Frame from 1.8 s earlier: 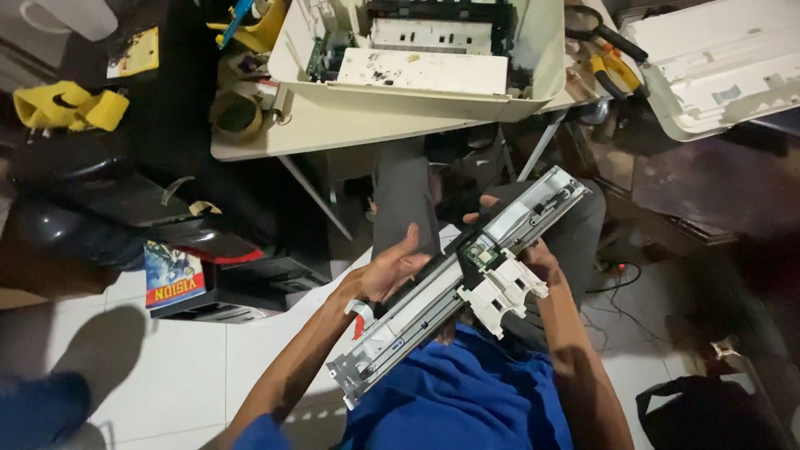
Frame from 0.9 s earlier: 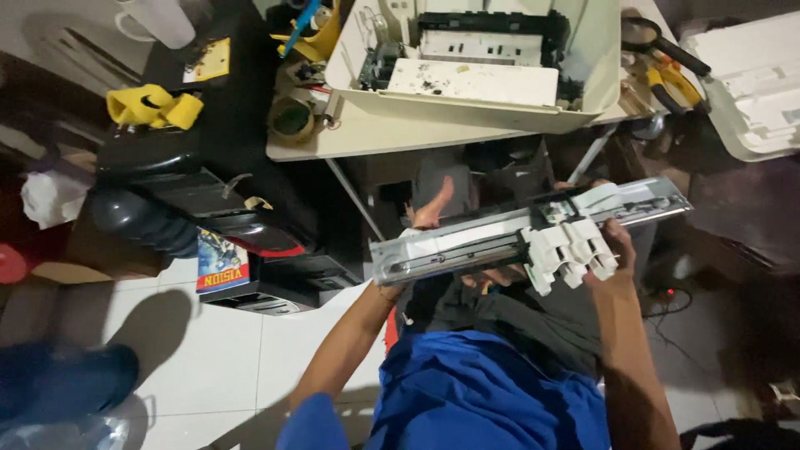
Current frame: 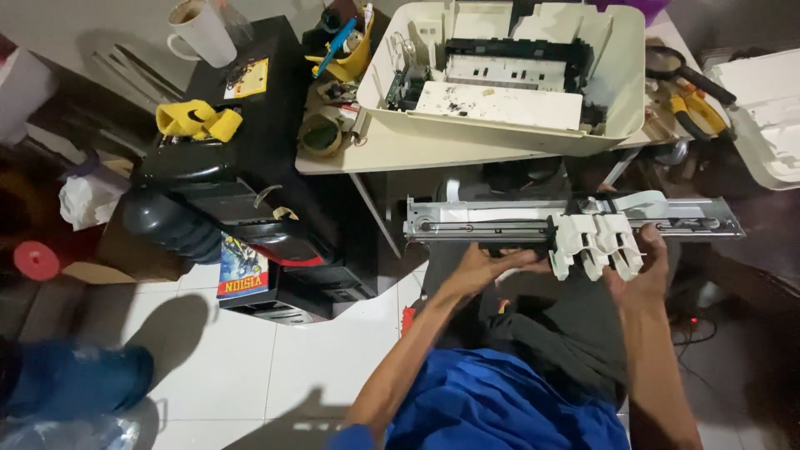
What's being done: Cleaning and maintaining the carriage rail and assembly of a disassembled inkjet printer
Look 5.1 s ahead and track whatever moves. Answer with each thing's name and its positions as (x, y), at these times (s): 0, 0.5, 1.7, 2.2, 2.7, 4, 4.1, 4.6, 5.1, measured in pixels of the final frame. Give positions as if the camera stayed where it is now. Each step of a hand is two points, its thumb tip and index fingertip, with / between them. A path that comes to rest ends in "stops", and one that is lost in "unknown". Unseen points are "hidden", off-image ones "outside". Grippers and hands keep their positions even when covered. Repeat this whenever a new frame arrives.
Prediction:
metal carriage rail assembly: (572, 225) (571, 209) (513, 182) (578, 221) (597, 243) (514, 232) (521, 235) (553, 237) (575, 230)
left hand: (535, 259)/(532, 259) (523, 233)/(516, 225) (454, 187)/(454, 220) (539, 213)/(520, 226) (551, 236)/(547, 238) (465, 234)/(465, 249) (470, 235)/(469, 247) (515, 238)/(464, 248) (527, 244)/(493, 241)
right hand: (644, 232)/(638, 229) (634, 214)/(634, 230) (714, 324)/(717, 322) unknown

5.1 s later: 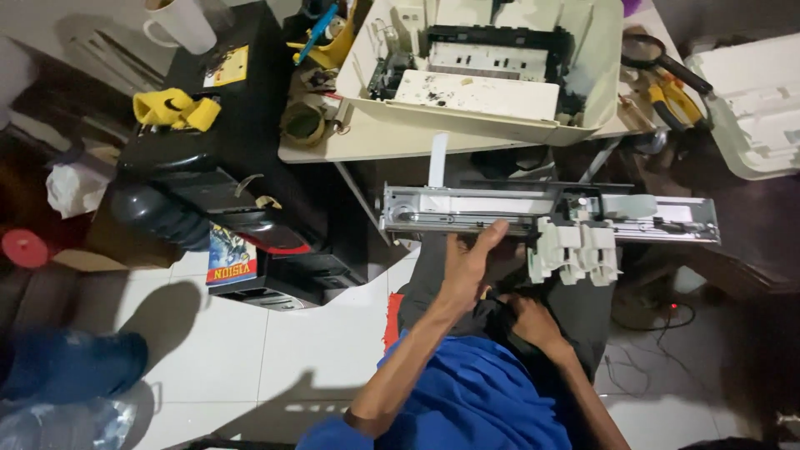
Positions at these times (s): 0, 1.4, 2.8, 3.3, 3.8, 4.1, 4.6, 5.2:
metal carriage rail assembly: (550, 215) (461, 117) (498, 13) (502, 12) (502, 6) outside outside outside
left hand: (502, 229)/(473, 227) (400, 132)/(414, 132) (454, 6)/(452, 20) (455, 11)/(456, 22) (459, 5)/(461, 14) outside/(456, 4) outside outside
right hand: (505, 313)/(499, 302) (528, 289)/(538, 300) unknown

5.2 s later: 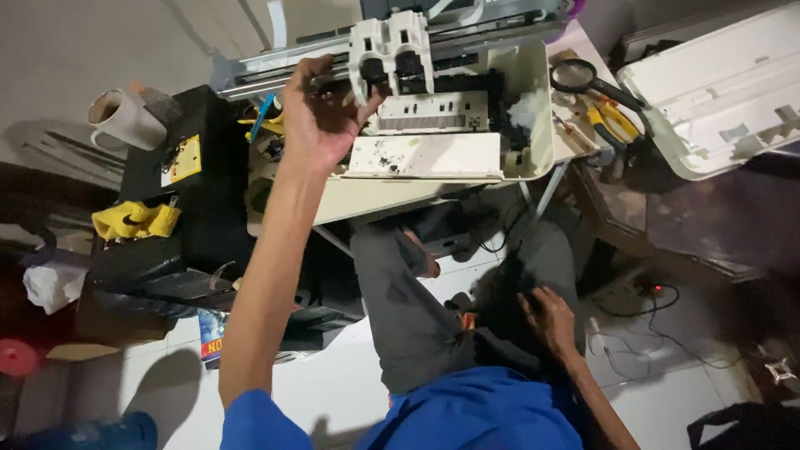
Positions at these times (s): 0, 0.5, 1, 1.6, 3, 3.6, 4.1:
metal carriage rail assembly: (390, 50) (371, 76) (357, 121) (451, 187) (462, 296) (397, 288) (367, 289)
left hand: (324, 60)/(327, 71) (304, 93)/(302, 100) (306, 136)/(319, 131) (410, 202)/(428, 196) (430, 304)/(432, 304) (373, 308)/(371, 322) (338, 317)/(341, 325)
right hand: (523, 306)/(529, 289) (514, 314)/(518, 312) (502, 306)/(507, 309) (525, 306)/(521, 301) (512, 315)/(518, 298) (515, 297)/(519, 295) (534, 309)/(536, 300)

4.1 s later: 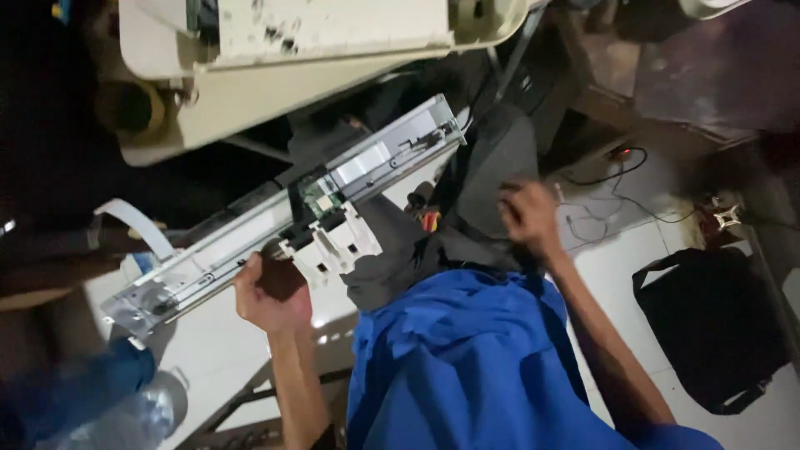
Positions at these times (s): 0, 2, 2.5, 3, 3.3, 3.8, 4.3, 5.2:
metal carriage rail assembly: (290, 222) hidden hidden (444, 214) (466, 199) (451, 209) (420, 222) (416, 212)
open white printer body with black tray: (319, 31) (319, 31) (319, 31) (319, 31) (319, 31) outside outside outside
right hand: (497, 205)/(499, 195) outside outside outside outside outside (532, 16)/outside (578, 6)/outside

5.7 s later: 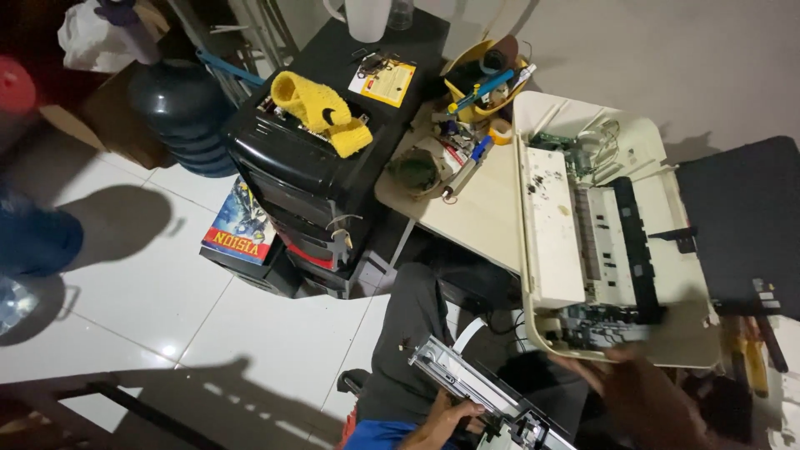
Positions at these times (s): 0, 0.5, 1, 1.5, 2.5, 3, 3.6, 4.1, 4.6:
metal carriage rail assembly: (510, 410) (517, 426) (516, 433) outside outside (653, 408) (650, 370) (620, 351) (640, 366)
open white printer body with black tray: (612, 235) (588, 222) (561, 195) (555, 190) stops
black magnifying glass: (768, 337) (768, 337) (768, 337) (768, 337) (791, 317) outside stops
left hand: (480, 395)/(458, 385) (484, 404)/(462, 389) (502, 408)/(456, 392) (502, 430)/(492, 406) (627, 439)/(622, 423) (612, 361)/(608, 362) (612, 338)/(609, 339) (593, 330)/(593, 333) (618, 341)/(604, 340)
right hand: (611, 379)/(554, 348) (566, 315)/(540, 312) (538, 278)/(515, 267) (641, 353)/(591, 325) outside outside outside outside (769, 383)/outside

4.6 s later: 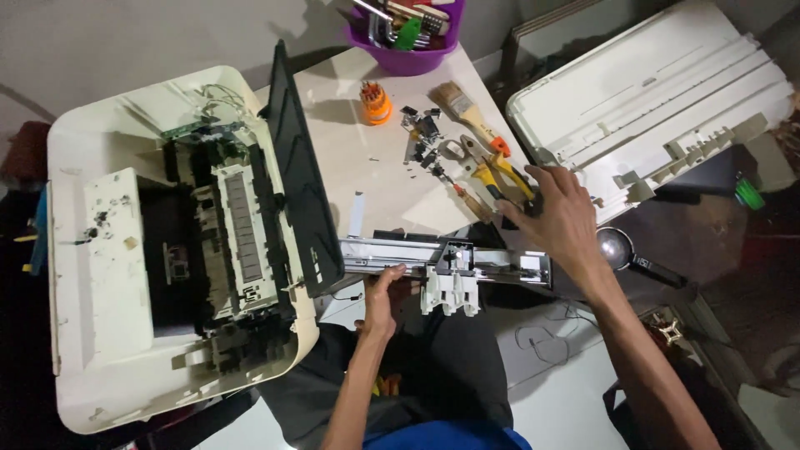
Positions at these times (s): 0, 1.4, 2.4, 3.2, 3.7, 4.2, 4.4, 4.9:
yellow-handled pliers: (498, 174) (665, 235) (649, 237) stops
wooden-handled screwdriver: (466, 198) (466, 198) (462, 194) (476, 184) (475, 179) (470, 178) (464, 164) (453, 153)
right hand: (503, 207)/(528, 172) (678, 262)/(679, 228) (447, 197)/(451, 190) (464, 190)/(464, 184) (464, 187)/(469, 176) (456, 182)/(455, 171) (444, 186)/(440, 174) (441, 176)/(439, 168)

